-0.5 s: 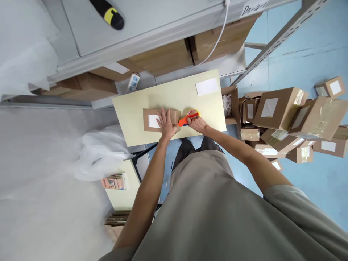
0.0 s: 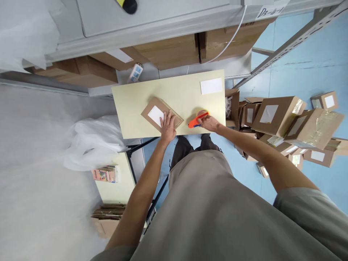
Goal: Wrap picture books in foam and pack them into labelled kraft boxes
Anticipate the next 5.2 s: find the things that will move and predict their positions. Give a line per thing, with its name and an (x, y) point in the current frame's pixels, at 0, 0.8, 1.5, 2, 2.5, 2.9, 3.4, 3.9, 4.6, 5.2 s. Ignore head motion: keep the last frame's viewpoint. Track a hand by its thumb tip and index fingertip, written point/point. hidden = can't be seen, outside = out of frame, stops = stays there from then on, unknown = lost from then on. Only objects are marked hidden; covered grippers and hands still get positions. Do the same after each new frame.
small kraft box: (161, 117) (156, 112) (148, 110) (144, 112) (144, 112) (144, 112) (151, 109) (158, 111) (160, 113) (166, 112)
orange and blue tape dispenser: (198, 120) (188, 110) (176, 107) (174, 105) outside outside outside stops
left hand: (173, 131)/(176, 116) (171, 131)/(175, 116) (158, 130)/(167, 122) (163, 120)/(167, 108) (157, 52)/outside (152, 96)/(145, 77) (154, 121)/(146, 113) (168, 125)/(161, 116) (162, 110)/(163, 110) (149, 99)/(153, 104)
right hand: (201, 123)/(198, 118) (188, 116)/(190, 111) (171, 110)/(180, 107) (170, 111)/(180, 107) outside outside (177, 125)/(176, 127) (176, 127)/(175, 126) (175, 127)/(179, 119) (185, 115)/(186, 111)

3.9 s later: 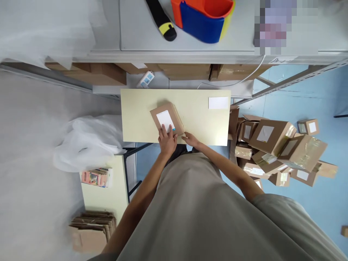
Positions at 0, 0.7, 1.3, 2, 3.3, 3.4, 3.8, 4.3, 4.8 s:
small kraft box: (167, 120) (169, 122) (177, 122) (186, 126) (184, 114) stops
left hand: (176, 134)/(170, 125) (173, 120)/(172, 119) (163, 108)/(165, 113) (178, 124)/(176, 127) (201, 114)/(201, 105) (211, 112)/(210, 102) (209, 109)/(206, 101) (210, 106)/(209, 100) (210, 107)/(210, 102)
right hand: (182, 136)/(181, 136) (180, 137)/(185, 129) (195, 128)/(195, 123) (200, 125)/(198, 127) (224, 110)/(225, 108) (225, 107)/(225, 105) (223, 107)/(224, 105) (225, 104)/(225, 104) (227, 100)/(224, 103)

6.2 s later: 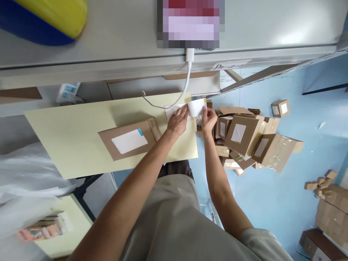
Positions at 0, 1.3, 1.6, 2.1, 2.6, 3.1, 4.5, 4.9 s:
white adhesive label: (196, 107) (165, 162) (146, 183) (82, 232) (79, 236) (178, 188) (265, 153) (264, 148)
label backing paper: hidden hidden hidden hidden (94, 210) (108, 169) (220, 124) (222, 122)
left hand: (187, 120)/(191, 110) (160, 184)/(158, 180) (147, 200)/(148, 194) (101, 233)/(112, 221) (82, 217)/(87, 213) (96, 182)/(100, 180) (220, 130)/(218, 129) (221, 127)/(219, 127)
right hand: (205, 106)/(202, 110) (184, 147)/(187, 150) (164, 171)/(170, 158) (99, 232)/(109, 223) (89, 246)/(109, 231) (201, 200)/(200, 194) (268, 156)/(258, 157) (265, 152)/(256, 153)

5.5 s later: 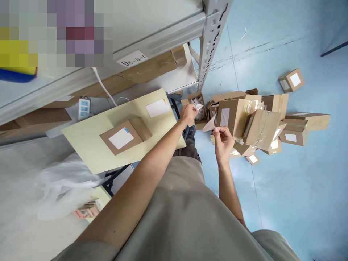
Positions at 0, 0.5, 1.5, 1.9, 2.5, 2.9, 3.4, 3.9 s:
white adhesive label: (210, 124) (211, 126) (135, 153) (113, 161) (121, 141) (124, 139) stops
left hand: (197, 111)/(197, 111) (197, 111)/(195, 110) (120, 160)/(126, 157) (92, 170)/(103, 167) (112, 147)/(117, 146) (114, 145)/(119, 145) (115, 145)/(118, 145) (117, 144)/(118, 146)
right hand: (216, 128)/(214, 132) (217, 130)/(214, 133) (156, 151)/(161, 148) (124, 160)/(135, 157) (130, 137)/(134, 139) (134, 134)/(138, 135) (136, 133)/(139, 133) (130, 134)/(132, 133)

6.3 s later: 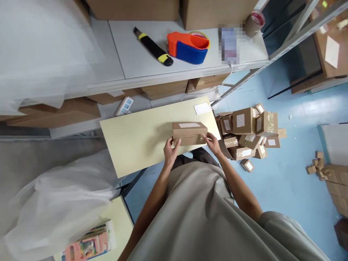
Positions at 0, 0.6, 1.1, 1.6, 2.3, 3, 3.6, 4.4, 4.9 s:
small kraft box: (190, 133) (201, 138) (247, 148) (244, 153) stops
white adhesive label: (189, 125) (214, 128) hidden hidden hidden hidden hidden hidden hidden
left hand: (178, 139)/(175, 137) (202, 138)/(199, 139) (276, 151)/(268, 152) (299, 153)/(294, 153) (247, 146)/(247, 142) (178, 229)/(172, 227) outside outside/(92, 258) (85, 260)/(92, 253)
right hand: (203, 135)/(203, 133) (228, 138)/(225, 138) (290, 139)/(287, 139) (307, 123)/(305, 118) (260, 134)/(252, 131) (193, 205)/(187, 200) outside/(112, 256) (94, 251)/(92, 247) (95, 245)/(97, 237)

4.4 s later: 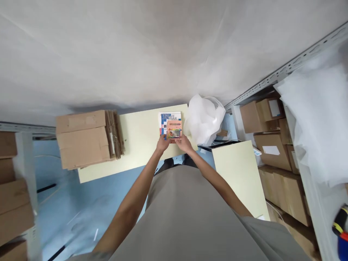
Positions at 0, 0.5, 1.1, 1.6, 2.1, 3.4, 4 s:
pink picture book: (174, 129) (174, 129) (175, 131) (193, 143) (243, 180) (283, 209) (278, 209)
left hand: (171, 138)/(169, 135) (172, 133)/(170, 134) (165, 134)/(166, 134) (184, 145)/(183, 144) (244, 185)/(237, 178) (290, 222)/(285, 207) (291, 218)/(277, 205)
right hand: (177, 139)/(176, 136) (175, 135)/(178, 135) (173, 139)/(174, 137) (195, 151)/(196, 149) (254, 201)/(248, 193) (306, 233)/(286, 217) (303, 234)/(285, 216)

